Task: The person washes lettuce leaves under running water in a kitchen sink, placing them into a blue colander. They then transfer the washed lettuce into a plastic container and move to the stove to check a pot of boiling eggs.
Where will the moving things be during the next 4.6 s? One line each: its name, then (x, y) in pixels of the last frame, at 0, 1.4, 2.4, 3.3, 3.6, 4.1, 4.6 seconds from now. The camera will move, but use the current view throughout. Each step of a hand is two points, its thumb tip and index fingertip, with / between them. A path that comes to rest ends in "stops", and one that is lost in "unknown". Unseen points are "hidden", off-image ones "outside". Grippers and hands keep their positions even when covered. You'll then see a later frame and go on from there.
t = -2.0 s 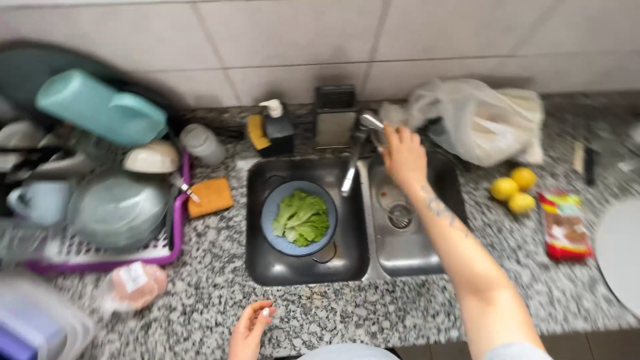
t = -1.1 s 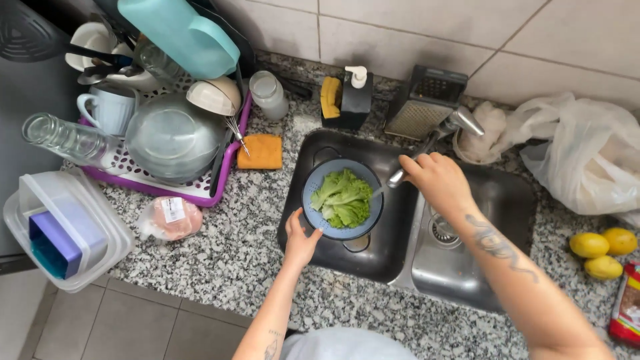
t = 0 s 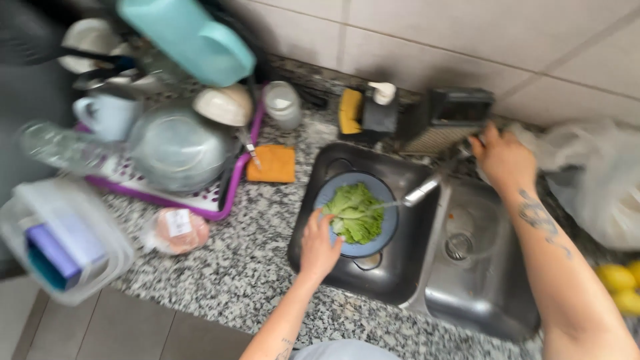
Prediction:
green lettuce leaves: (355, 212) (370, 221) (374, 217) (373, 214) (373, 214) (384, 193) (381, 200)
chrome faucet lever: (480, 140) (494, 144) stops
left hand: (343, 237)/(333, 218) (380, 206)/(374, 194) (388, 199)/(381, 193) (380, 208)/(379, 200) (381, 210)/(380, 195) (392, 201)/(394, 189) (387, 177)/(387, 165)
right hand: (472, 141)/(490, 133) (374, 218)/(374, 192) (387, 199)/(383, 202) (395, 195)/(395, 192) (393, 211)/(407, 203) (392, 206)/(387, 206) (379, 221)/(374, 218)

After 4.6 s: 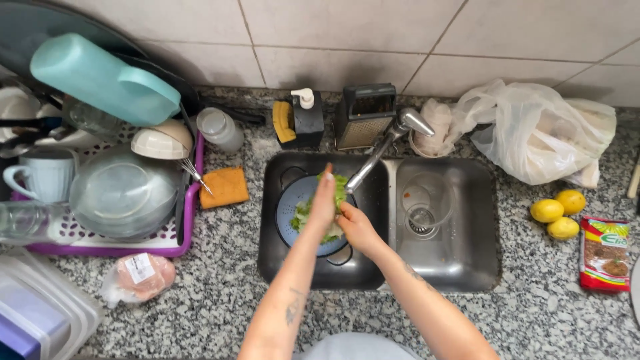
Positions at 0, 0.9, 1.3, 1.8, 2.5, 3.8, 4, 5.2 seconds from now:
green lettuce leaves: (335, 198) (337, 208) (335, 212) (340, 203) (340, 200) (337, 205) (340, 205) (324, 210)
left hand: (330, 174)/(330, 164) (330, 210)/(320, 196) (337, 209)/(323, 194) (316, 186)/(325, 201) (321, 198)/(320, 193) (332, 201)/(334, 200) (333, 201)/(336, 201) (313, 209)/(314, 209)
right hand: (339, 218)/(334, 216) (344, 205)/(350, 190) (336, 207)/(340, 195) (353, 193)/(352, 188) (347, 196)/(350, 188) (337, 207)/(337, 201) (338, 209)/(341, 204) (317, 216)/(323, 203)

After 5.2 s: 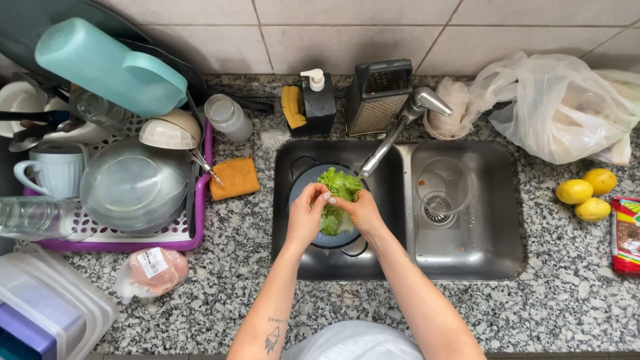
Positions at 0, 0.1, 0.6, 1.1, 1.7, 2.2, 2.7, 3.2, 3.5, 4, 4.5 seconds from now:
green lettuce leaves: (338, 196) (338, 195) (344, 192) (341, 194) (340, 199) (346, 196) (358, 197) (345, 179) (345, 190) (346, 194) (353, 191)
left hand: (326, 195)/(328, 195) (324, 195)/(326, 197) (291, 247)/(298, 235) (324, 212)/(324, 206) (344, 176)/(338, 173) (344, 174)/(340, 165) (347, 196)/(340, 189) (342, 200)/(352, 179) (308, 200)/(315, 193) (343, 185)/(341, 182) (339, 177)/(334, 166)
right hand: (331, 203)/(336, 190) (330, 201)/(334, 188) (355, 167)/(358, 171) (351, 174)/(352, 164) (342, 183)/(349, 192) (353, 169)/(357, 171) (384, 174)/(386, 170) (343, 174)/(346, 179) (364, 181)/(368, 173) (347, 194)/(353, 178) (370, 176)/(375, 170)

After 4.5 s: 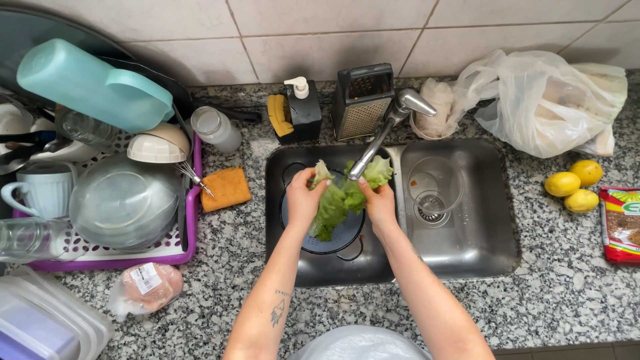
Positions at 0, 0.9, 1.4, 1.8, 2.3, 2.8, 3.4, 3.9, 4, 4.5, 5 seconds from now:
green lettuce leaves: (343, 195) (328, 186) (338, 186) (341, 191) (335, 199) (339, 198) (341, 202) (350, 198) (345, 200) (346, 190) (337, 192)
left hand: (328, 182)/(322, 172) (339, 210)/(344, 189) (316, 160)/(330, 179) (312, 225)/(314, 222) (310, 184)/(310, 182) (323, 174)/(323, 172) (341, 184)/(335, 177) (330, 171)/(324, 169) (319, 168)/(318, 161) (333, 210)/(323, 188) (309, 214)/(311, 215)
right hand: (359, 180)/(364, 173) (343, 179)/(341, 180) (348, 176)/(344, 172) (349, 186)/(353, 175) (354, 185)/(349, 183) (357, 182)/(354, 177) (337, 194)/(342, 188) (376, 180)/(375, 182) (369, 182)/(368, 182) (357, 183)/(360, 178) (342, 184)/(348, 174)

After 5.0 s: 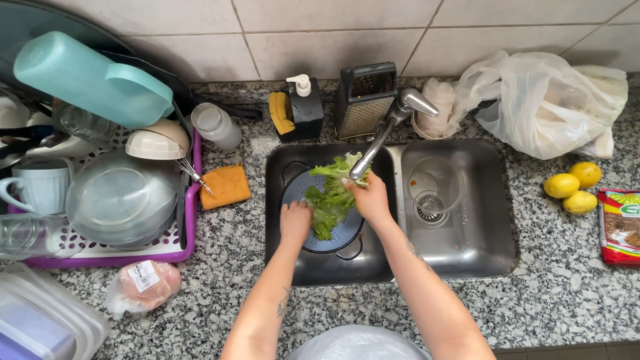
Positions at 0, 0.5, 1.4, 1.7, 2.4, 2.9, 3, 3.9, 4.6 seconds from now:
green lettuce leaves: (336, 191) (337, 200) (342, 202) (342, 200) (334, 193) (356, 192) (346, 191) (340, 197) (340, 196)
left hand: (308, 213)/(309, 214) (311, 173)/(320, 175) (333, 180)/(337, 174) (321, 187)/(327, 174) (304, 214)/(307, 210) (305, 187)/(309, 184) (297, 178)/(301, 178) (310, 176)/(300, 173) (327, 207)/(343, 191)
right hand: (341, 183)/(348, 173) (344, 191)/(347, 185) (337, 187)/(345, 179) (348, 185)/(353, 178) (341, 182)/(347, 173) (375, 180)/(383, 173) (366, 184)/(374, 178) (358, 190)/(364, 185) (344, 168)/(358, 177)

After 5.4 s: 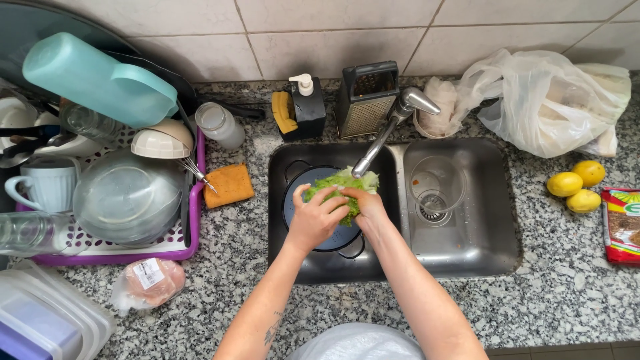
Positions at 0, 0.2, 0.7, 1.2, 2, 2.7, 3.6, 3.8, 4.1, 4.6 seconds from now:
green lettuce leaves: (341, 189) (340, 188) (342, 188) (408, 178) (339, 185) (349, 190) (343, 214) (345, 216) (345, 213) (343, 205)
left hand: (341, 205)/(347, 208) (334, 209)/(340, 213) (297, 227)/(307, 211) (332, 219)/(335, 211) (325, 179)/(331, 174) (338, 192)/(334, 188) (336, 185)/(341, 178) (339, 196)/(344, 186) (339, 182)/(342, 181) (326, 179)/(326, 166)
right hand: (343, 187)/(348, 187) (342, 185)/(351, 184) (343, 188)/(356, 172) (406, 181)/(429, 168) (338, 177)/(339, 174) (358, 181)/(355, 181) (339, 199)/(345, 191) (342, 203)/(344, 193) (334, 197)/(339, 190) (343, 185)/(344, 183)

